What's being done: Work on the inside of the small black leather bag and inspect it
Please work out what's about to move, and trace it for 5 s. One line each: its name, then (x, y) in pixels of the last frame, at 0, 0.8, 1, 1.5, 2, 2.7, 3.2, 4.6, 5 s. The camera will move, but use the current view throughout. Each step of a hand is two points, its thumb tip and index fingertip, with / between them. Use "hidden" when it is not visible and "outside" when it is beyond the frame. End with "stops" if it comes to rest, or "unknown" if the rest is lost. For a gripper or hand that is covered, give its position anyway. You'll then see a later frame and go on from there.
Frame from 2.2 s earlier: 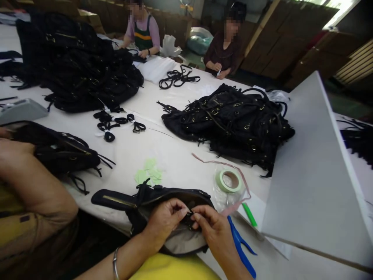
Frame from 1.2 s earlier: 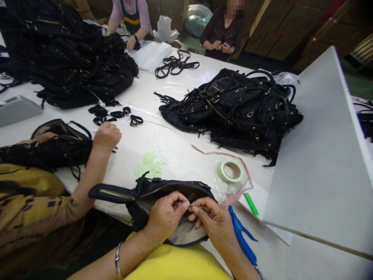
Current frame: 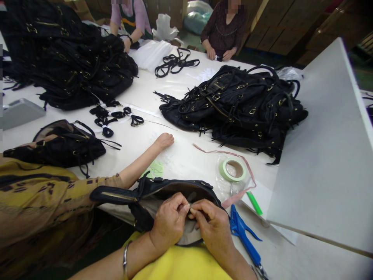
right hand: (195, 208)/(192, 215) (196, 205)/(192, 211) (196, 205)/(191, 209) (195, 206)/(193, 209) (198, 205)/(191, 205) (197, 203)/(190, 205) (196, 206)/(189, 211) (197, 204)/(193, 207) (195, 207)/(191, 211)

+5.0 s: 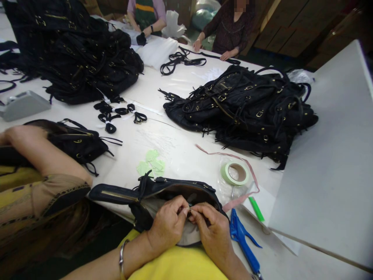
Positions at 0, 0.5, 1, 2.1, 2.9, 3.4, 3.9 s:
small black leather bag: (177, 209) (178, 209) (178, 209) (178, 213) (170, 211) (172, 211) (175, 206)
left hand: (187, 206)/(187, 213) (188, 208)/(187, 215) (186, 210)/(186, 216) (184, 206)/(183, 213) (180, 222)/(187, 211) (136, 180)/(143, 172) (135, 184)/(136, 178)
right hand: (196, 210)/(191, 214) (196, 209)/(190, 214) (197, 211)/(192, 219) (200, 211)/(199, 219) (208, 220)/(201, 215) (197, 245)/(194, 234) (242, 215)/(235, 208)

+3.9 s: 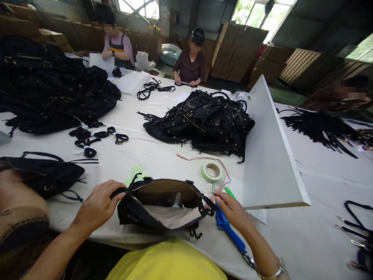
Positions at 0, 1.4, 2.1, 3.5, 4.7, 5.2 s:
small black leather bag: (163, 205) (160, 207) (163, 206) (169, 204) (176, 209) (172, 206)
left hand: (124, 193)/(124, 189) (218, 231)/(218, 232) (197, 207)/(196, 210) (203, 225)/(202, 222) (172, 214)/(168, 216) (134, 167)/(134, 161)
right hand: (216, 197)/(212, 196) (234, 221)/(237, 241) (238, 223)/(244, 247) (226, 226)/(226, 222) (220, 226)/(232, 239) unknown

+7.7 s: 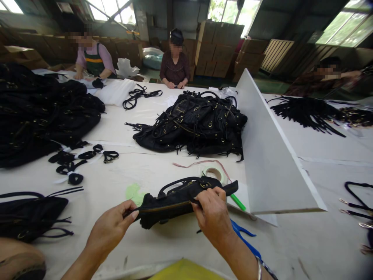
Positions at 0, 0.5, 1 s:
left hand: (139, 209)/(134, 216) (145, 217)/(148, 200) (176, 215)/(182, 204)
right hand: (197, 198)/(197, 205) (204, 202)/(212, 202) (209, 208)/(212, 209)

